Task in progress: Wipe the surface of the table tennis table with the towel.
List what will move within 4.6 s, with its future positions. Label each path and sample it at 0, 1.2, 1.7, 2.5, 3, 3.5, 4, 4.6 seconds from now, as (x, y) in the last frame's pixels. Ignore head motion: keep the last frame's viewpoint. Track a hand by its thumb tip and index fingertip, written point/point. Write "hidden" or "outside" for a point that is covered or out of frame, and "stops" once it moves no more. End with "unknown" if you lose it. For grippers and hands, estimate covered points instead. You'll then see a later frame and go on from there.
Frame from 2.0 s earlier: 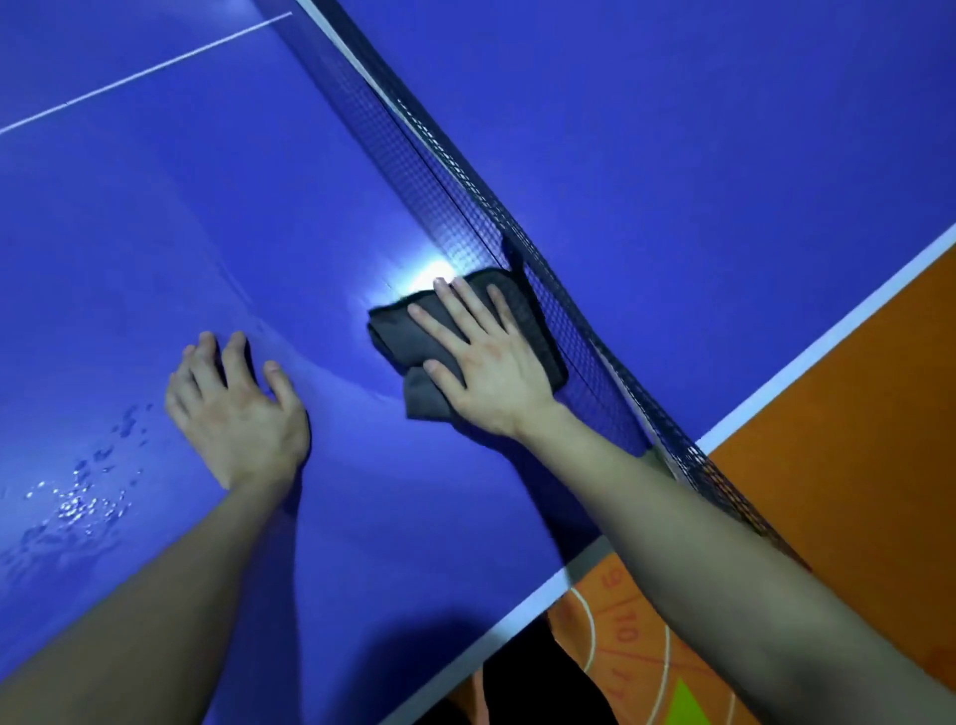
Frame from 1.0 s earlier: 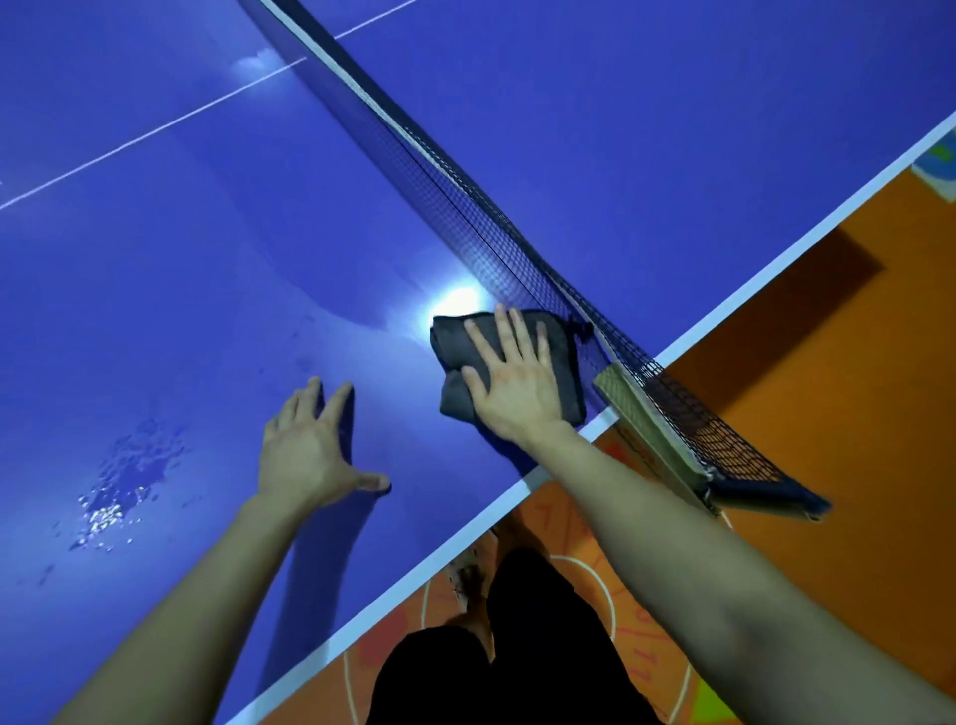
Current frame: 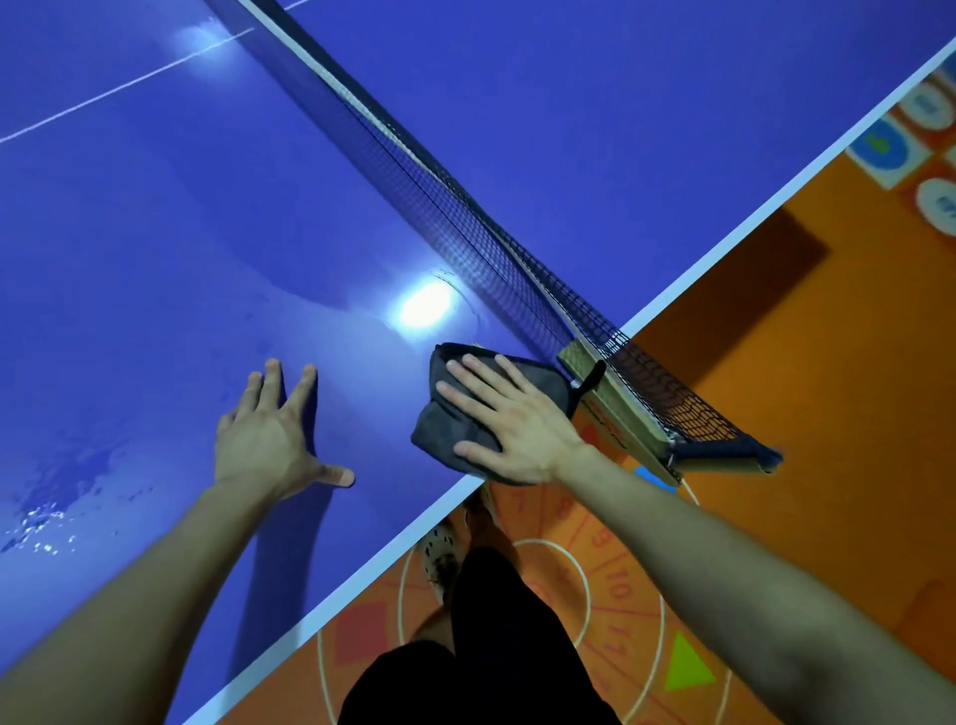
dark gray folded towel: (493, 413) (322, 285) (312, 329) (144, 124) (73, 176) (273, 96) (292, 141) (259, 212)
left hand: (369, 480)/(310, 354) (293, 440)/(222, 354) (170, 361)/(81, 268) (156, 339)/(41, 235) (156, 341)/(42, 240) (157, 342)/(47, 240) (161, 346)/(57, 244) (159, 347)/(59, 246)
right hand: (459, 435)/(450, 373) (266, 299)/(277, 241) (271, 349)/(246, 301) (100, 118)/(92, 83) (16, 183)/(10, 136) (230, 99)/(246, 62) (257, 141)/(250, 102) (240, 224)/(209, 180)

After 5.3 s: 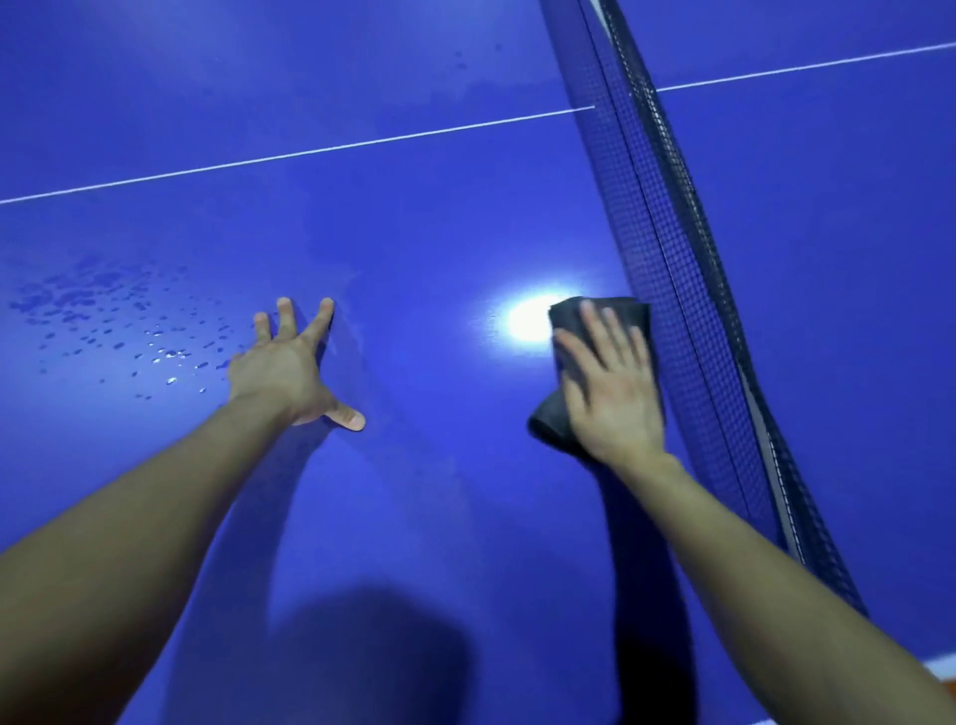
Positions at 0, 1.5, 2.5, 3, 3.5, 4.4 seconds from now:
dark gray folded towel: (597, 377) (663, 524) (651, 689) outside (728, 681) (489, 259)
left hand: (372, 433)/(330, 290) (409, 617)/(343, 482) outside/(366, 646) outside/(368, 642) (372, 683)/(353, 635) (309, 381)/(259, 262)
right hand: (569, 373)/(559, 328) (619, 514)/(635, 465) (622, 688)/(610, 640) outside/(498, 717) (677, 649)/(676, 582) (454, 278)/(443, 231)

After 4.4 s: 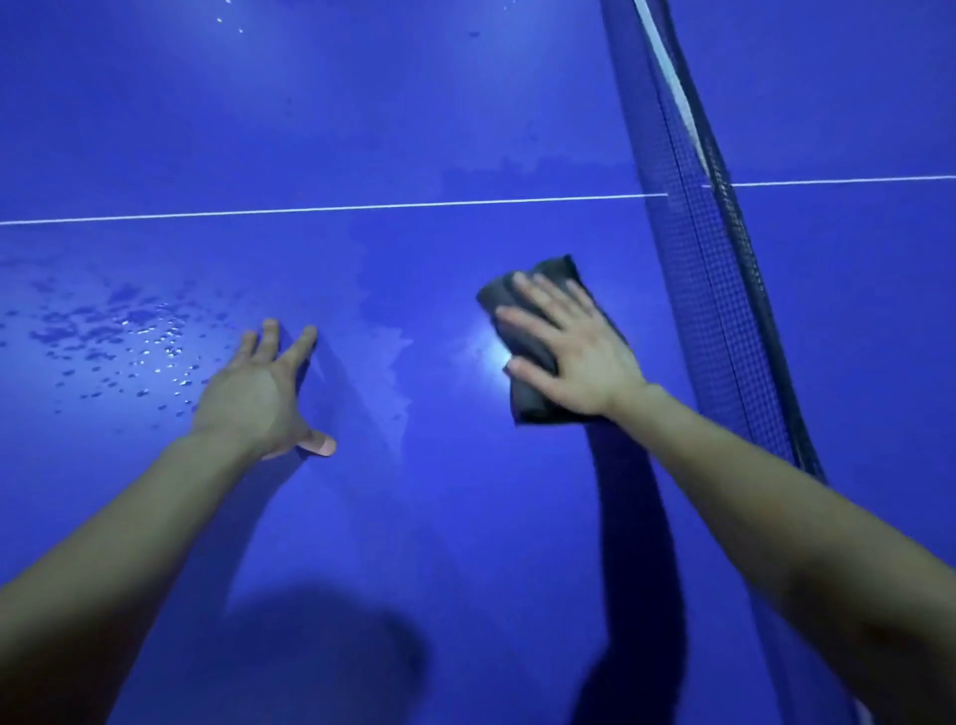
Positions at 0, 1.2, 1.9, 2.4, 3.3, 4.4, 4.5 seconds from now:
dark gray folded towel: (550, 342) (355, 414) (365, 274) (360, 427) (415, 411) outside outside
left hand: (343, 451)/(307, 317) (246, 505)/(201, 348) (246, 505)/(201, 348) (244, 508)/(200, 350) (236, 618)/(185, 514) outside/(156, 644) outside/(151, 668)
right hand: (510, 357)/(503, 306) (347, 452)/(297, 425) (334, 300)/(304, 257) (349, 455)/(306, 415) (373, 426)/(353, 364) outside outside/(461, 705)

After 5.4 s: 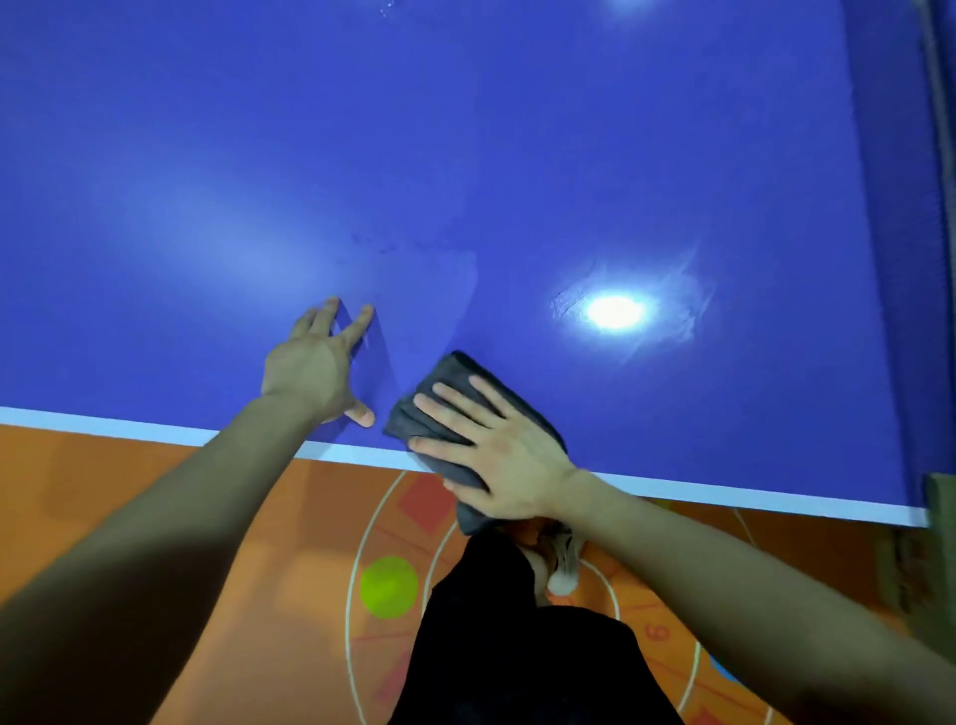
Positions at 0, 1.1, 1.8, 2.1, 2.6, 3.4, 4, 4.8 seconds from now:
dark gray folded towel: (475, 441) (468, 311) (441, 396) (708, 442) (480, 341) (480, 255) (443, 195) (476, 145)
left hand: (380, 426)/(368, 294) (378, 423)/(369, 292) (382, 426)/(372, 295) (381, 427)/(370, 298) (372, 399)/(365, 305) (357, 257)/(361, 195) (348, 182)/(356, 145) (397, 181)/(400, 84)
right hand: (446, 473)/(409, 433) (434, 333)/(421, 278) (395, 406)/(405, 347) (665, 434)/(698, 384) (450, 349)/(444, 294) (454, 260)/(454, 207) (402, 185)/(417, 143) (441, 140)/(448, 94)

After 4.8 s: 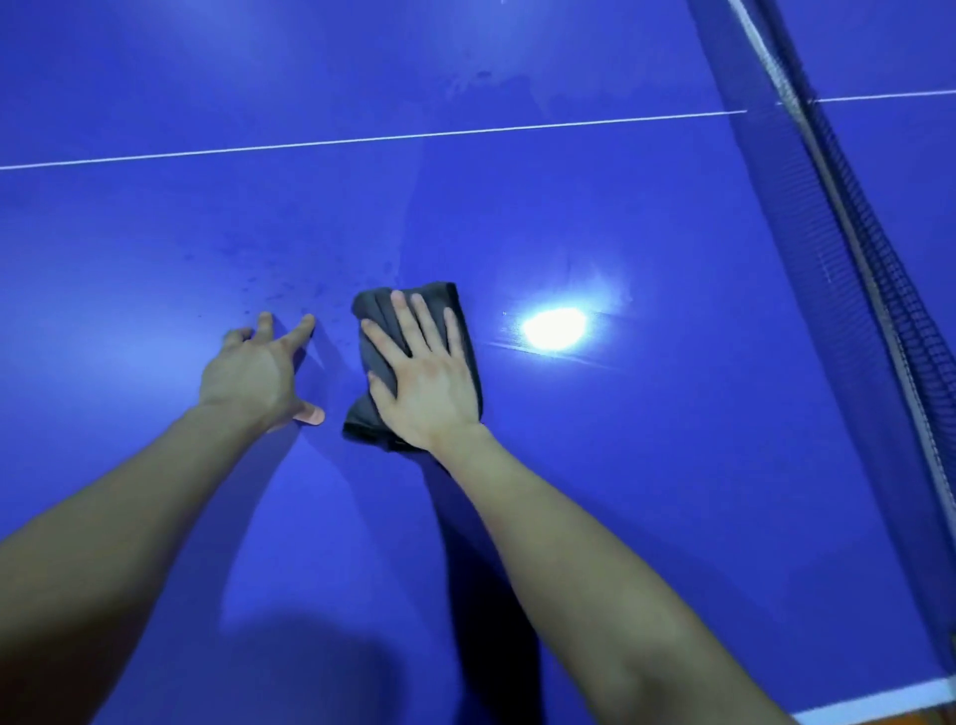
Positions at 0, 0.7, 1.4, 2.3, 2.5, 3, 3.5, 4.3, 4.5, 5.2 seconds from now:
dark gray folded towel: (414, 366) (406, 312) (428, 248) (592, 181) (454, 177) (546, 172) (317, 348) (283, 229) (274, 241) (248, 212)
left hand: (330, 421)/(308, 308) (330, 419)/(307, 303) (320, 358)/(277, 235) (321, 356)/(279, 232) (319, 357)/(280, 233) (318, 355)/(276, 233) (187, 390)/(120, 263) stops
right hand: (374, 375)/(368, 318) (373, 319)/(363, 266) (401, 254)/(389, 205) (562, 169)/(585, 138) (420, 173)/(436, 133) (513, 161)/(527, 124) (305, 377)/(260, 353) (279, 249)/(232, 218) (204, 261)/(221, 213) (199, 237)/(208, 196)

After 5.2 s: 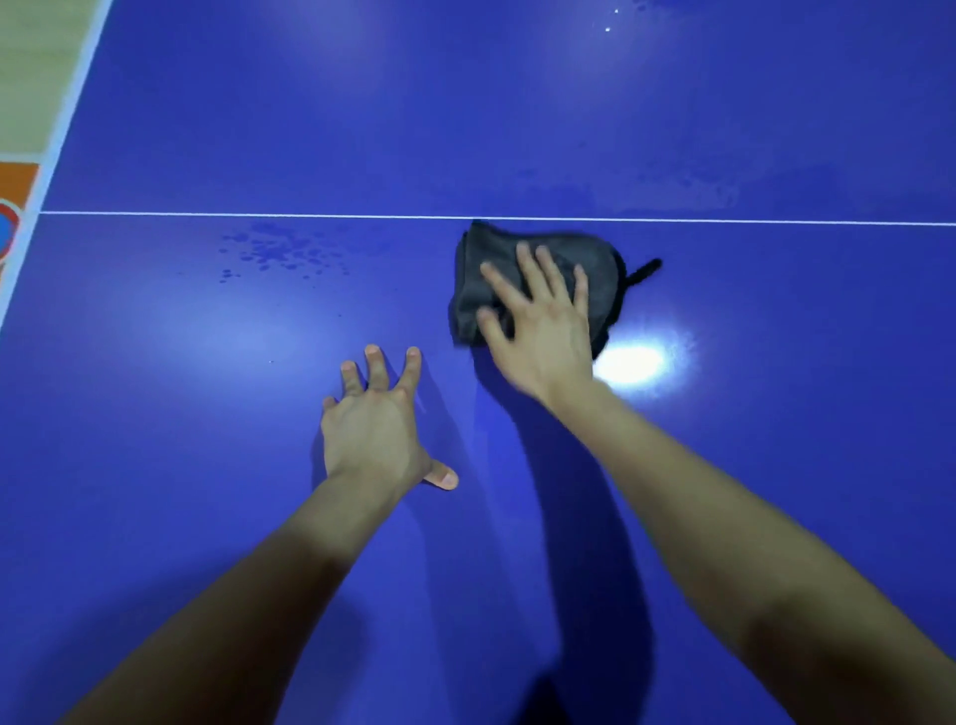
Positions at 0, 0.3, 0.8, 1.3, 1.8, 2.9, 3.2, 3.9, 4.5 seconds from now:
dark gray folded towel: (536, 290) (559, 376) (596, 548) (601, 368) (576, 427) outside (691, 715) outside (479, 602)
left hand: (463, 480)/(415, 335) (467, 482)/(416, 337) (468, 485)/(417, 340) (463, 485)/(419, 342) (441, 628)/(406, 504) outside outside outside (309, 688)/(309, 553)
right hand: (485, 312)/(492, 267) (508, 396)/(513, 336) (540, 572)/(540, 498) (547, 386)/(556, 331) (517, 444)/(537, 382) outside outside/(651, 642) outside (414, 619)/(430, 545)

